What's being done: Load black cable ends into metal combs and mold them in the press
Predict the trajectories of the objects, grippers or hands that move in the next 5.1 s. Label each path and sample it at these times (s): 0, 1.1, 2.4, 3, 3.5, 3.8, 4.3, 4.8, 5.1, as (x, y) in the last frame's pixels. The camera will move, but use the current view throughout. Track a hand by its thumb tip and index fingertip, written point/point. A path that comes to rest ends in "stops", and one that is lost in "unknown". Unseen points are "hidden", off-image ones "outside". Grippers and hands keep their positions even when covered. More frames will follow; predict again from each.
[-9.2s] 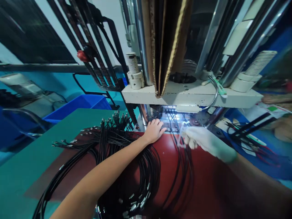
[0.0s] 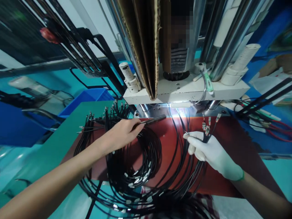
bunch of black cables with metal ends: (194, 173) (181, 176) (182, 173) (183, 174) (180, 173) stops
long metal comb bar: (153, 120) (183, 127) (181, 129) (181, 130) stops
left hand: (145, 123)/(142, 128) (182, 131)/(179, 137) (181, 132)/(177, 138) (181, 131)/(177, 138) (182, 131)/(178, 140) (183, 136)/(177, 142) stops
right hand: (188, 137)/(184, 139) (172, 151)/(173, 163) (176, 147)/(180, 157) (180, 143)/(182, 155) (176, 149)/(182, 162) (174, 149)/(180, 160) (187, 163)/(189, 153) (198, 143)/(196, 145) (197, 139)/(191, 142)

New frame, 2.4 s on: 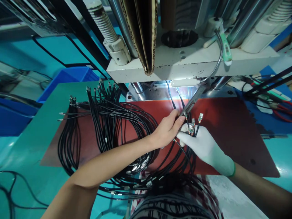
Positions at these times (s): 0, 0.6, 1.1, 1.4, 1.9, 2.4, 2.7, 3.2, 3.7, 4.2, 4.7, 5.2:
bunch of black cables with metal ends: (186, 161) (188, 163) (184, 161) (183, 162) (182, 162) (183, 163) (182, 161) (181, 162) (180, 161) (184, 163) (183, 163) (181, 161)
long metal comb bar: (185, 112) (186, 113) (185, 116) (188, 117) (186, 114) (187, 116) (186, 116) (187, 119) (187, 119) (187, 122) (188, 124) (186, 122)
left hand: (185, 116)/(180, 123) (187, 114)/(180, 123) (187, 115)/(181, 125) (188, 121)/(180, 127) (187, 117)/(179, 125) (188, 119)/(180, 126) (188, 119)/(180, 126) (186, 119)/(181, 128) (188, 123)/(180, 128) (189, 123)/(181, 131) (190, 129)/(180, 133) (188, 124)/(181, 130)
right hand: (178, 133)/(183, 143) (185, 128)/(186, 141) (180, 135)/(186, 149) (177, 135)/(184, 147) (190, 149)/(192, 138) (206, 128)/(202, 130) (205, 124)/(195, 127) (184, 131)/(190, 138) (182, 131)/(185, 135) (193, 131)/(196, 140) (189, 130)/(193, 141) (205, 135)/(208, 136)

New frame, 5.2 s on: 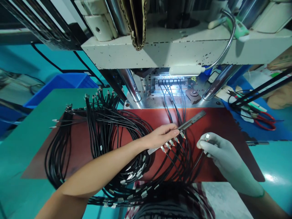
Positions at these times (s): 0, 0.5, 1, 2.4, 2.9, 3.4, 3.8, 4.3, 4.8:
bunch of black cables with metal ends: (176, 167) (178, 166) (179, 168) (180, 164) (180, 164) (180, 164) (177, 165) (175, 165) (165, 172)
long metal comb bar: (180, 130) (182, 130) (182, 134) (173, 135) (172, 137) (173, 136) (169, 137) (163, 138) (168, 140)
left hand: (182, 131)/(176, 138) (181, 131)/(176, 137) (182, 137)/(174, 140) (181, 134)/(173, 139) (182, 136)/(172, 139) stops
right hand: (197, 142)/(200, 143) (195, 138)/(191, 139) (186, 135)/(191, 148) (192, 135)/(194, 141) (193, 135)/(195, 142) (192, 133)/(194, 140) (187, 143)/(188, 141) (185, 140)/(188, 144) (168, 155)/(171, 156)

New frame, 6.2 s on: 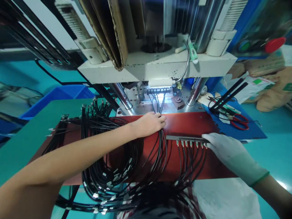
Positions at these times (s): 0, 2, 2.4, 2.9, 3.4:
bunch of black cables with metal ends: (160, 143) (115, 151) (103, 157) (105, 156) (62, 132)
long metal comb bar: (188, 139) (174, 132) stops
translucent plastic molding runner: hidden (156, 110) (151, 114) stops
left hand: (160, 124)/(160, 125) (120, 144)/(132, 151) (106, 150)/(124, 149) (111, 149)/(127, 146) (56, 102)/(53, 113)
right hand: (210, 141)/(203, 136) (154, 114)/(161, 113) (154, 115)/(156, 114) (155, 112)/(154, 112) (156, 110)/(155, 112)

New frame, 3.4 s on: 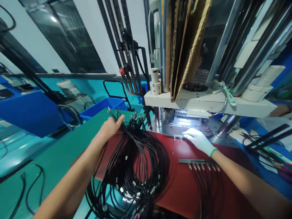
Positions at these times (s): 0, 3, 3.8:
bunch of black cables with metal ends: (205, 186) (205, 186) (216, 183)
bunch of black cables with metal ends: (125, 137) (138, 153) (138, 153)
long metal comb bar: (198, 162) (198, 162) (216, 148)
left hand: (127, 116)/(122, 122) (197, 141)/(198, 138) (213, 151)/(214, 151)

